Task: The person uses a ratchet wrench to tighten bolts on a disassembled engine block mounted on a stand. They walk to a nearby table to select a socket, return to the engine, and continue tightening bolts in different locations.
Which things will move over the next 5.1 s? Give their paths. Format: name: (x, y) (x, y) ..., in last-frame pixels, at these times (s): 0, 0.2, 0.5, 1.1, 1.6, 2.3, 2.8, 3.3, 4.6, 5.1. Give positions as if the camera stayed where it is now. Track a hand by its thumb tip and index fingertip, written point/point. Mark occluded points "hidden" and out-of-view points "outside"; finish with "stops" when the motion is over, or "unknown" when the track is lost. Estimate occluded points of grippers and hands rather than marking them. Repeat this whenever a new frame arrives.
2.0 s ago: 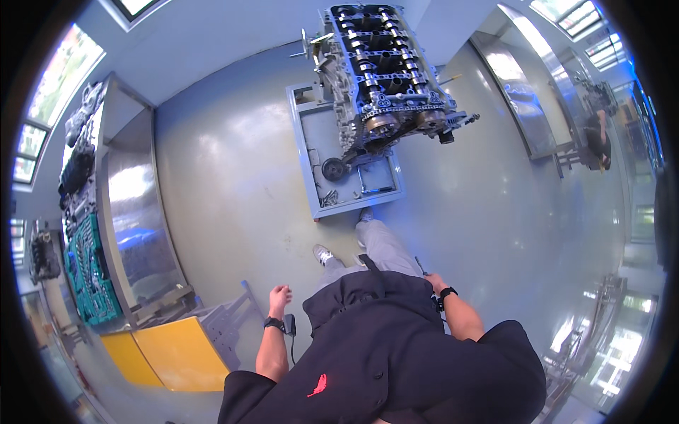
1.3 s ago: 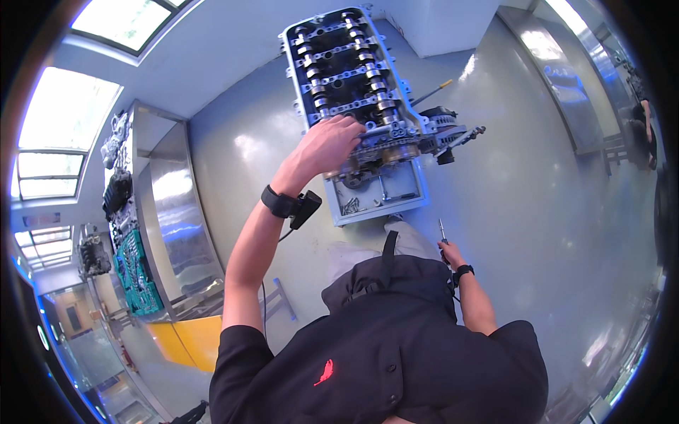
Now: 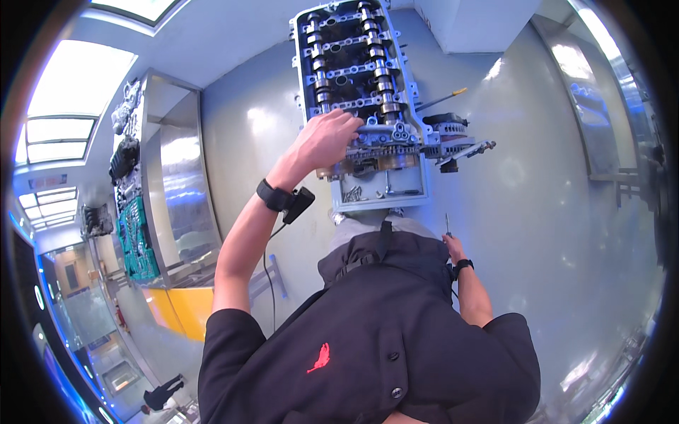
ratchet wrench with black handle: (448, 230) (445, 227) (452, 225) (453, 220) (446, 216) hidden hidden (295, 177) (240, 122) (221, 110)
wide aluminium camshaft bearing cap: (373, 129) (369, 127) (368, 127) (376, 131) (334, 109) (306, 306) (364, 313) (275, 283) (162, 170) (137, 121)
left hand: (354, 137)/(360, 125) (355, 133)/(360, 121) (353, 130)/(361, 120) (362, 137)/(380, 123) (309, 133)/(322, 107) (311, 308)/(303, 307) (366, 312)/(370, 316) (277, 283)/(276, 289) (158, 173)/(159, 173) (133, 128)/(134, 123)
right hand: (444, 237)/(444, 242) (442, 233)/(443, 238) (448, 231)/(447, 235) (450, 228)/(448, 231) (448, 233)/(449, 236) (423, 201)/(429, 203) (371, 187)/(378, 188) (302, 183)/(309, 182) (239, 127)/(244, 128) (230, 118)/(233, 123)

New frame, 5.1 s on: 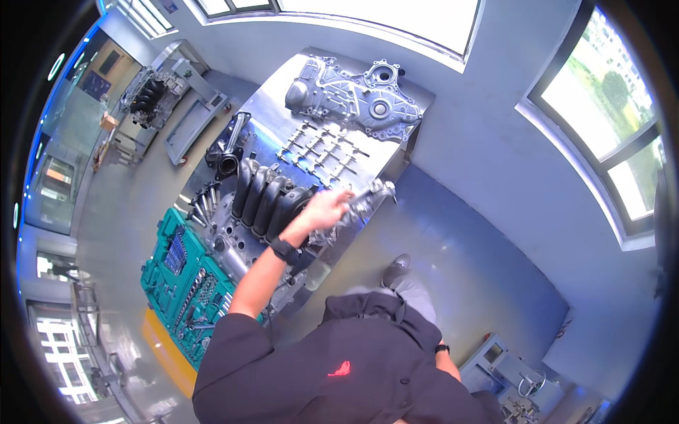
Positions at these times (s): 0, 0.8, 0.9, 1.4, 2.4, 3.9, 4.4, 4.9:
ratchet wrench with black handle: (441, 331) (447, 279) (446, 276) (433, 268) (340, 339) outside outside outside
wide aluminium camshaft bearing cap: (361, 202) (279, 139) (279, 141) (282, 129) hidden hidden hidden hidden
left hand: (345, 207)/(352, 196) (274, 141)/(277, 135) (273, 142)/(277, 136) (279, 126)/(279, 123) (447, 254)/(440, 254) (458, 384)/(456, 383) (469, 393)/(468, 391) (418, 409)/(416, 405)
right hand: (431, 329)/(426, 330) (443, 283)/(442, 290) (442, 281)/(441, 288) (429, 275)/(426, 282) (344, 333)/(341, 330) outside outside outside

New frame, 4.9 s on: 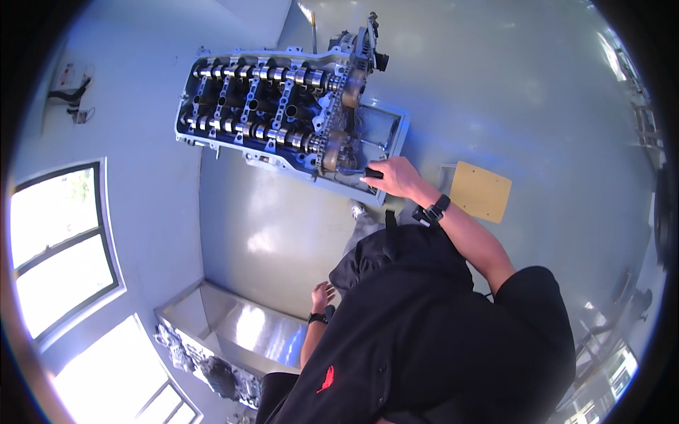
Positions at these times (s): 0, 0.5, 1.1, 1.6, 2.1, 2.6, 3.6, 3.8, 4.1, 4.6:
ratchet wrench with black handle: (363, 172) (364, 170) (384, 122) (362, 150) (370, 133) (344, 137) (366, 166) (381, 164) (417, 170) (411, 152)
metal timing chain: (333, 114) (333, 114) (333, 114) (333, 114) (333, 114) (333, 114) (344, 118) (352, 118) (342, 112) (342, 112)
left hand: (331, 281)/(333, 277) (365, 265)/(366, 262) (343, 261)/(345, 256) (359, 261)/(360, 257) (348, 255)/(350, 251) (335, 252)/(338, 247) (325, 239)/(329, 235) (321, 236)/(325, 231) (343, 250)/(346, 246) (360, 262)/(363, 258)
right hand: (371, 179)/(380, 171) (370, 181)/(378, 172) (391, 135)/(403, 138) (369, 157)/(386, 161) (381, 143)/(396, 131) (370, 128)/(363, 121) (366, 181)/(377, 177) (382, 177)/(391, 171) (421, 181)/(434, 178) (417, 158)/(415, 160)

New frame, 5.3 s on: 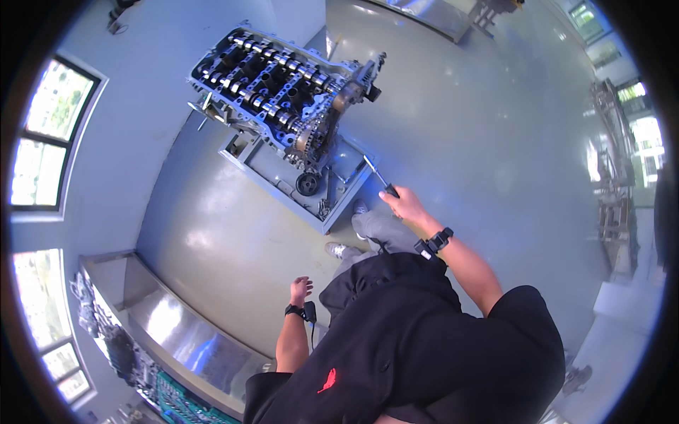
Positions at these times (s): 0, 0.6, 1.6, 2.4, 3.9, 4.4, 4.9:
ratchet wrench with black handle: (383, 180) (378, 129) (348, 142) (322, 141) (336, 160) (357, 155) (360, 128)
left hand: (306, 280)/(309, 278) (331, 304)/(334, 300) (353, 285)/(353, 283) (334, 262)/(336, 259) (336, 263)/(338, 258) (341, 265)/(343, 262) (334, 257)/(337, 254)
right hand: (382, 192)/(391, 202) (380, 136)/(388, 140) (355, 146)/(363, 144) (342, 143)/(346, 133) (352, 168)/(361, 163) (365, 164)/(379, 164) (363, 141)/(376, 146)

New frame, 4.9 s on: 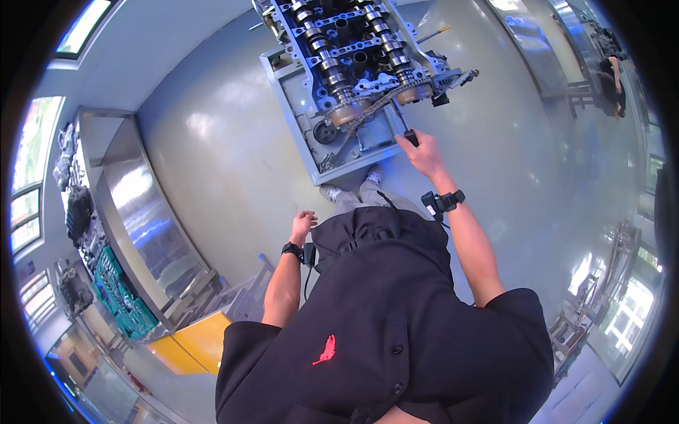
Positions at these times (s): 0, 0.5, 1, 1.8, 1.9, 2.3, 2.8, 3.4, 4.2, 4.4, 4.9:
ratchet wrench with black handle: (405, 125) (400, 131) (365, 138) (350, 167) (337, 168) (365, 164) (340, 162) (393, 144) (402, 129) (398, 118) (377, 128)
left hand: (311, 216)/(315, 213) (313, 216)/(317, 215) (318, 189)/(322, 186) (311, 202)/(315, 198) (309, 201)/(313, 197) (272, 219)/(276, 219) (263, 209)/(268, 208) (261, 230)/(266, 229) (265, 234)/(269, 233) (277, 238)/(281, 236) (304, 229)/(306, 226)
right hand: (399, 140)/(409, 151) (395, 147)/(403, 157) (372, 146)/(383, 142) (352, 178)/(358, 186) (336, 175)/(340, 184) (351, 157)/(348, 171) (333, 167)/(329, 177) (393, 153)/(404, 157) (390, 132)/(395, 140) (396, 126)/(402, 134) (381, 135)/(386, 131)

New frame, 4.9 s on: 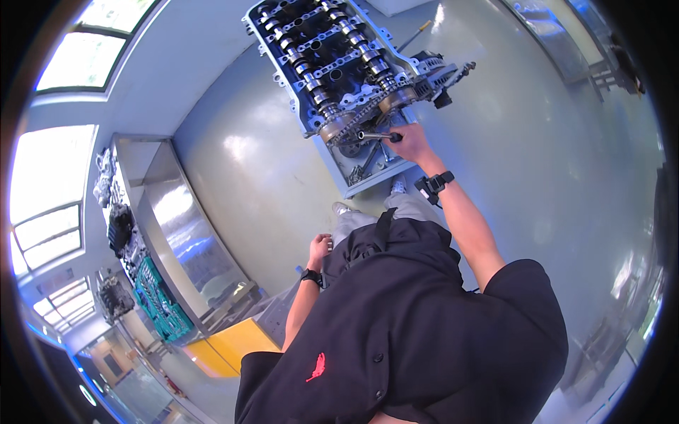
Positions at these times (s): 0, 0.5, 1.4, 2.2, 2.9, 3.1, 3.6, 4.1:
ratchet wrench with black handle: (382, 136) (382, 120) (399, 124) (419, 122) (390, 129) (381, 125) (367, 144) (397, 163)
metal timing chain: (366, 110) (363, 111) (360, 105) (366, 123) (343, 121) (337, 124) (346, 155) (365, 160)
left hand: (329, 239)/(332, 236) (342, 240)/(344, 237) (340, 227)/(343, 224) (341, 243)/(342, 240) unknown
right hand: (386, 141)/(391, 137) (381, 125)/(389, 125) (389, 130)/(402, 144) (412, 121)/(413, 135) (393, 145)/(401, 148) (383, 140)/(390, 146) (377, 159)/(381, 154) (411, 180)/(415, 176)

